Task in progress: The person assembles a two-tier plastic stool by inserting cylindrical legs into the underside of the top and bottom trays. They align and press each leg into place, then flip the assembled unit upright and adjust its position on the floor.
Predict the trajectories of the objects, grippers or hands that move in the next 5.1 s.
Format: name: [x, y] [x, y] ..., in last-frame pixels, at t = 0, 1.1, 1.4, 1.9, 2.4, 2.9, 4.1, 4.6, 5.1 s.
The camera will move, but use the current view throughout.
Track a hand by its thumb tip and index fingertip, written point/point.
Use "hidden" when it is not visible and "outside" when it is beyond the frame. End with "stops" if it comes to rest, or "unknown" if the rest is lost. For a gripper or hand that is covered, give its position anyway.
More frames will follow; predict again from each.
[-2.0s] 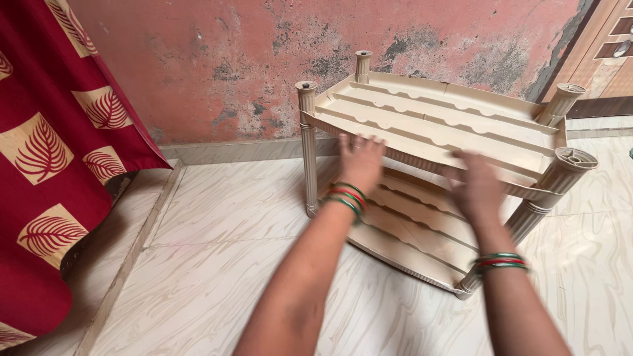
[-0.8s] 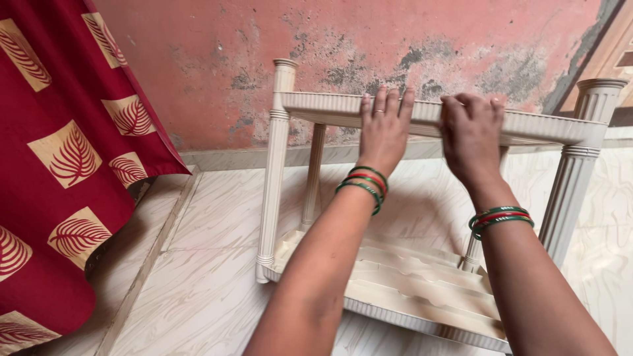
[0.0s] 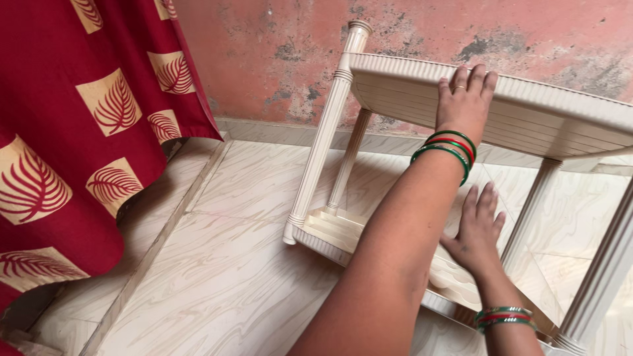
beige two-tier plastic stool: [465, 178] [430, 172] [435, 171] [444, 186] [456, 202] [458, 209] [460, 122] [450, 120] [473, 117]
left hand: [477, 106]/[492, 69] [397, 263]/[407, 258] [399, 247]/[413, 241] [426, 208]/[434, 205] [429, 207]/[450, 177] [449, 154]/[467, 118] [466, 152]/[458, 103] [434, 189]/[458, 108] [414, 167]/[437, 141]
right hand: [435, 229]/[479, 185] [426, 241]/[439, 208] [428, 249]/[441, 250] [440, 236]/[457, 233] [457, 214]/[476, 184] [479, 149]/[487, 117] [469, 111]/[482, 87] [449, 181]/[460, 140] [450, 187]/[448, 146]

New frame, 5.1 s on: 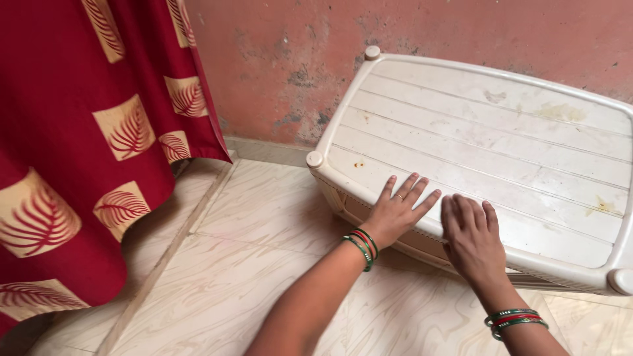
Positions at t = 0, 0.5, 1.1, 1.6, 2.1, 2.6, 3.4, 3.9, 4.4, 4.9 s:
beige two-tier plastic stool: [475, 168] [474, 186] [469, 203] [469, 202] [473, 201] [473, 200] [407, 192] [422, 199] [490, 209] [501, 204]
left hand: [415, 211]/[439, 188] [441, 209]/[458, 186] [447, 191]/[460, 169] [423, 203]/[446, 169] [394, 186]/[410, 160] [353, 170]/[360, 139] [461, 218]/[440, 169] [394, 217]/[396, 158] [430, 220]/[443, 219] [480, 200]/[501, 182]
right hand: [450, 234]/[450, 195] [488, 234]/[477, 198] [506, 214]/[490, 182] [484, 220]/[512, 176] [523, 240]/[544, 190] [542, 238]/[588, 193] [519, 182]/[513, 181] [455, 221]/[489, 188] [460, 194]/[478, 187] [557, 239]/[578, 218]

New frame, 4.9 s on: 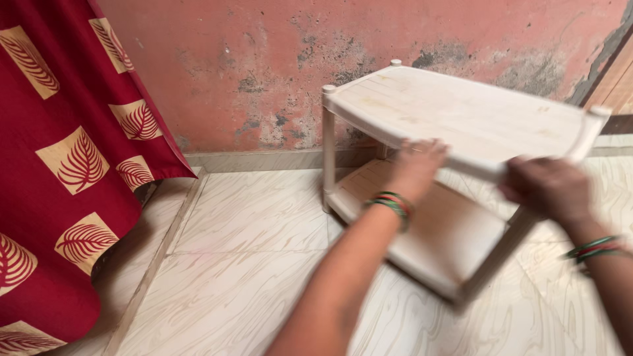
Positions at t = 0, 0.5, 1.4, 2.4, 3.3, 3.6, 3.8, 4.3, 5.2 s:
beige two-tier plastic stool: [450, 163] [475, 168] [446, 157] [418, 162] [423, 166] stops
left hand: [433, 164]/[447, 143] [425, 151]/[430, 131] [393, 111]/[381, 119] [382, 146]/[364, 161] [411, 179]/[410, 162] [422, 173]/[421, 140] [415, 179]/[417, 144] [413, 190]/[416, 150] [319, 188]/[357, 159]
right hand: [503, 183]/[516, 160] [471, 163]/[470, 139] [512, 127]/[511, 126] [483, 140]/[483, 141] [443, 179]/[477, 148] [434, 195]/[452, 141] [430, 202]/[441, 146] [426, 206]/[427, 152] [521, 179]/[468, 159]

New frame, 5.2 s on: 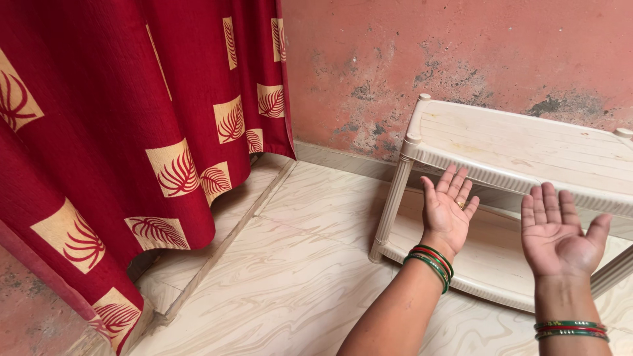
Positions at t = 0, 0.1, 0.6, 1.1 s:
left hand: [421, 176]/[456, 164] [416, 180]/[454, 166] [505, 221]/[489, 181] [485, 207]/[463, 180]
right hand: [611, 215]/[560, 189] [613, 224]/[559, 196] [515, 213]/[541, 189] [536, 207]/[559, 184]

